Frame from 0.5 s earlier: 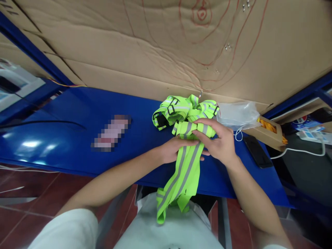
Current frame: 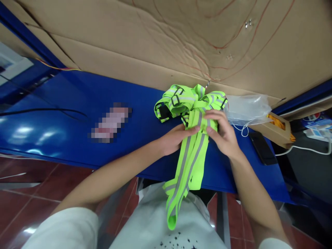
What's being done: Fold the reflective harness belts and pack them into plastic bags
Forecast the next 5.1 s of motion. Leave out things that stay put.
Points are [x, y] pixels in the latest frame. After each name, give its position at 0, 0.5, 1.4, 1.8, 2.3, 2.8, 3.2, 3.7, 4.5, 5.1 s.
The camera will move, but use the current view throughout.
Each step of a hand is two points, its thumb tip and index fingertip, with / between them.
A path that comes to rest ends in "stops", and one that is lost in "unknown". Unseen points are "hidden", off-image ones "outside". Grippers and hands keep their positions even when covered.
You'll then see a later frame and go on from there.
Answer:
neon green reflective harness belt: [195, 140] [198, 144] [197, 140] [199, 146] [197, 143] [199, 139] [199, 136] [197, 138] [198, 137] [203, 132]
left hand: [202, 128]/[204, 128] [202, 139]/[208, 137] [204, 133]/[207, 133] [202, 137]/[212, 143] [204, 148]/[206, 139] [202, 139]/[205, 139] [204, 152]/[206, 140] [206, 151]/[206, 143] [203, 143]/[205, 137] [203, 143]/[208, 134]
right hand: [206, 129]/[203, 118] [201, 131]/[204, 120] [208, 131]/[211, 111] [205, 137]/[209, 131] [203, 139]/[201, 123] [203, 139]/[205, 129] [198, 139]/[204, 127] [200, 139]/[202, 128] [212, 132]/[208, 117] [206, 137]/[213, 124]

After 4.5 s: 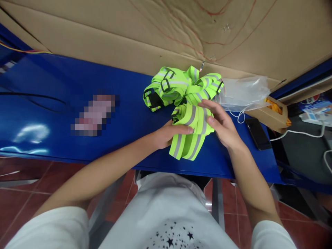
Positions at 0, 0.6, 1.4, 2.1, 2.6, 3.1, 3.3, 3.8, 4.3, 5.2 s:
neon green reflective harness belt: [191, 124] [196, 119] [200, 116] [196, 118] [191, 128] [188, 128] [192, 122] [186, 125] [188, 128] [195, 124]
left hand: [195, 131]/[199, 125] [195, 130]/[202, 121] [201, 132]/[202, 118] [197, 130]/[200, 118] [195, 128]/[196, 123] unknown
right hand: [206, 118]/[201, 102] [200, 125]/[206, 110] unknown

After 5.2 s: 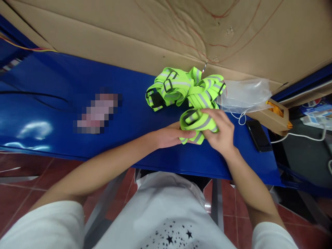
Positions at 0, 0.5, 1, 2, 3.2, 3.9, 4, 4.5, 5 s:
neon green reflective harness belt: [197, 124] [204, 123] [198, 129] [191, 124] [198, 127] [275, 93] [285, 92] [196, 125] [212, 115]
clear plastic bag: hidden hidden hidden hidden hidden [239, 92] [244, 93] [170, 136] [162, 141]
left hand: [198, 132]/[204, 129] [198, 131]/[204, 116] [200, 145]/[204, 131] [194, 126]/[200, 120] [196, 146]/[209, 114] [233, 93]/[232, 94] [234, 92]/[233, 96] [193, 173]/[198, 171] [187, 158]/[192, 122]
right hand: [204, 124]/[201, 111] [205, 123]/[204, 108] [200, 128]/[200, 110] [198, 128]/[187, 116] [196, 135]/[192, 118] [284, 94]/[278, 94] [293, 96]/[290, 91] [194, 131]/[190, 120] [209, 111]/[210, 106]

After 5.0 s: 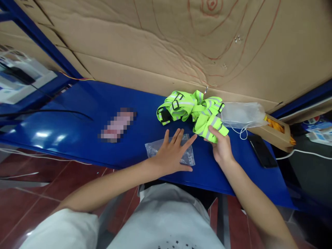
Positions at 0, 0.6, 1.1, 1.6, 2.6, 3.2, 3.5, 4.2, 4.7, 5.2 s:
neon green reflective harness belt: [213, 129] [197, 137] [193, 146] [191, 147] [193, 154] [196, 150] [184, 160] [181, 154] [179, 153] [176, 148]
clear plastic bag: [169, 151] [160, 148] [163, 154] [164, 156] [168, 169] [177, 161] [173, 165] [179, 153] [178, 152] [176, 147]
left hand: [190, 169]/[195, 135] [187, 151]/[184, 127] [192, 164]/[190, 135] [188, 159]/[186, 129] [197, 164]/[195, 154] [203, 155]/[204, 142] [202, 156]/[200, 145] [197, 138]/[200, 127] [197, 132]/[198, 128] [193, 124]/[195, 125]
right hand: [210, 126]/[211, 122] [197, 139]/[194, 131] [192, 149]/[189, 141] [191, 147]/[195, 146] [192, 153]/[194, 149] [205, 135]/[198, 139] [189, 142]/[191, 146] [197, 141]/[193, 135] [199, 136]/[196, 137] [198, 134]/[198, 134]

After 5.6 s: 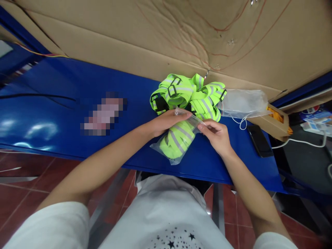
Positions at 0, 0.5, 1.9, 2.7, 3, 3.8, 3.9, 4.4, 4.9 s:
right hand: [198, 127]/[199, 129] [203, 125]/[205, 126] [199, 126]/[201, 129] [201, 124]/[204, 127] [200, 123]/[202, 127] [199, 125]/[201, 129] [198, 125]/[202, 129] [198, 124]/[198, 127] [198, 125]/[200, 130]

